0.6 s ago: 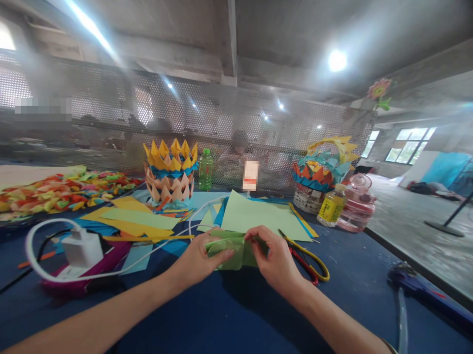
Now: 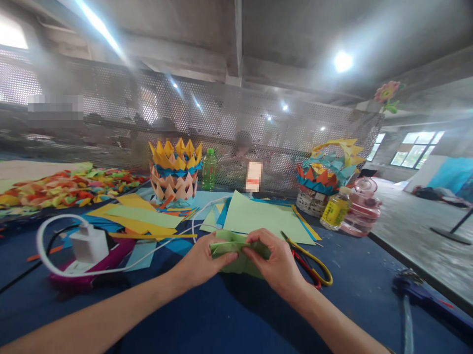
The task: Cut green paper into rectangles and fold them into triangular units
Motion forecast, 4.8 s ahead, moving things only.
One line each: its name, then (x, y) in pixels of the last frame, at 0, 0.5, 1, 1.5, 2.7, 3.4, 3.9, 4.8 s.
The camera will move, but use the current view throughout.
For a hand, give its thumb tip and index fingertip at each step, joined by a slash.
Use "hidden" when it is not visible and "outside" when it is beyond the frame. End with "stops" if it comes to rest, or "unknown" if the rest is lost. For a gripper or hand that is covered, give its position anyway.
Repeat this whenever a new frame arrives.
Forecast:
folded green paper: (238, 253) (239, 246) (237, 248) (233, 251) (234, 242) (235, 246) (239, 246) (240, 247)
left hand: (239, 256)/(240, 257) (236, 241)/(232, 224) (239, 243)/(240, 243) (238, 250)/(245, 242) (236, 239)/(237, 234) (239, 241)/(241, 237) (236, 237)/(238, 237) (233, 252)/(235, 248)
right hand: (246, 247)/(247, 247) (251, 243)/(251, 245) (254, 241)/(241, 228) (252, 249)/(231, 234) (247, 240)/(251, 245) (249, 241)/(252, 251) (250, 239)/(267, 219) (248, 250)/(245, 254)

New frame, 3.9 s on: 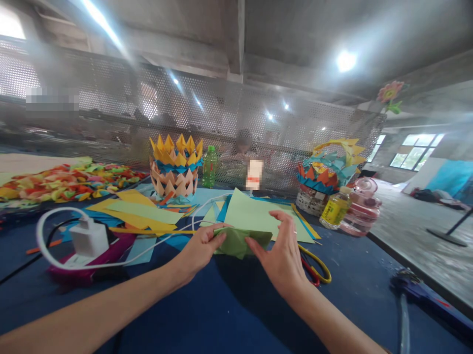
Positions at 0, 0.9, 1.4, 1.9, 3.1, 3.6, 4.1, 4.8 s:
left hand: (237, 234)/(239, 233) (233, 248)/(236, 244) (233, 248)/(237, 247) (233, 251)/(230, 252) (230, 239)/(236, 225) (236, 247)/(242, 234) (232, 246)/(233, 249) (230, 247)/(232, 250)
right hand: (251, 236)/(268, 216) (248, 247)/(245, 250) (249, 247)/(240, 247) (248, 248)/(240, 247) (250, 242)/(241, 245) (255, 244)/(242, 236) (250, 244)/(248, 225) (250, 239)/(244, 223)

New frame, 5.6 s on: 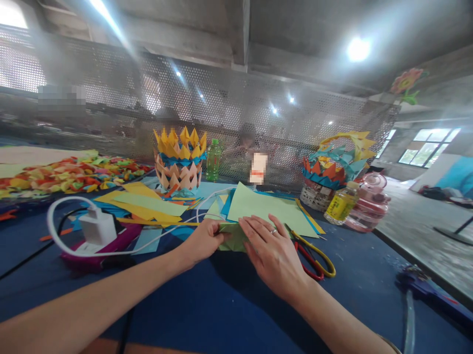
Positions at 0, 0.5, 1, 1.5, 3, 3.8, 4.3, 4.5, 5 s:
folded green paper: (234, 237) (244, 230) (244, 234) (230, 229) (222, 201) (224, 202) (224, 203) (226, 205) (228, 213)
red and yellow scissors: (311, 254) (311, 254) (311, 254) (305, 250) (255, 233) (256, 236) (256, 237) (257, 238) (260, 239)
left hand: (243, 236)/(231, 241) (241, 238)/(236, 231) (245, 239)/(243, 242) (243, 234)/(234, 241) (229, 209)/(224, 215) (230, 210)/(224, 217) (230, 209)/(227, 216) (233, 212)/(229, 219) (235, 218)/(233, 224)
right hand: (249, 239)/(238, 221) (246, 236)/(246, 232) (246, 242)/(247, 242) (300, 242)/(304, 246) (242, 229)/(249, 240) (241, 231)/(250, 243) stops

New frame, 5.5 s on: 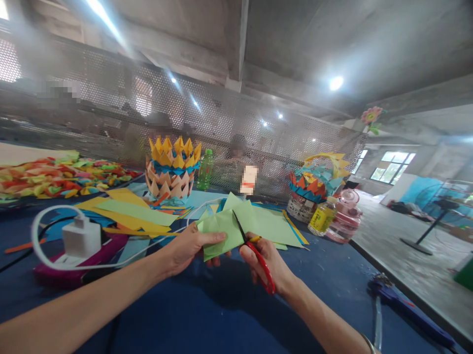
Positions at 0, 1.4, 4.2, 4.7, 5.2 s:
folded green paper: (221, 231) (222, 244) (252, 222) (245, 226) (242, 231)
red and yellow scissors: (253, 250) (254, 254) (283, 267) stops
left hand: (231, 233)/(230, 239) (233, 247)/(233, 251) unknown
right hand: (237, 250)/(241, 255) (240, 243)/(247, 263) (256, 227)/(254, 224) (249, 230)/(248, 227) (247, 235)/(245, 232)

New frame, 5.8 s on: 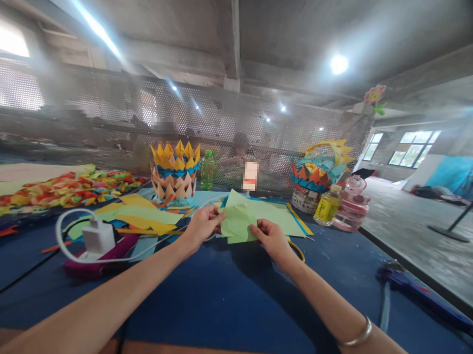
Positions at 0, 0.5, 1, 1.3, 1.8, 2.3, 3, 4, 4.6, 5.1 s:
folded green paper: (239, 225) (248, 220) (255, 215) (260, 212) (257, 208) (253, 214) (251, 212) (261, 215) (259, 216) (251, 226)
small green paper square: (234, 218) (229, 210) (229, 210) (215, 197) (235, 241) (205, 225) (232, 271) (233, 255) (230, 217) (227, 210)
left hand: (227, 212)/(227, 211) (220, 205)/(219, 204) (220, 204)/(219, 203) (211, 196)/(211, 196) (230, 229)/(230, 229) (223, 220)/(216, 225) (234, 245)/(231, 247) (233, 255)/(233, 236) (225, 216)/(224, 220) (223, 209)/(222, 214)

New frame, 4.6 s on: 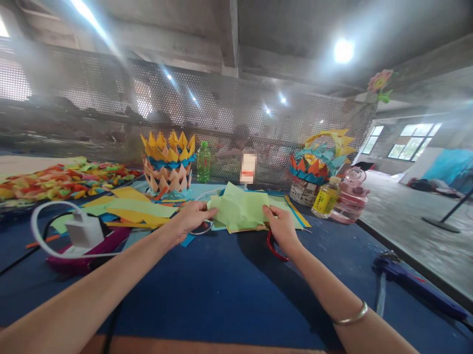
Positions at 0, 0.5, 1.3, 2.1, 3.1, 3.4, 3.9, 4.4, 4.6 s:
folded green paper: (255, 208) (247, 219) (237, 219) stops
left hand: (220, 209)/(219, 213) (218, 202)/(217, 207) (231, 215)/(224, 218) (234, 221)/(225, 218) stops
right hand: (259, 208)/(260, 206) (253, 210)/(254, 207) (245, 213)/(241, 220) (242, 216)/(243, 224) stops

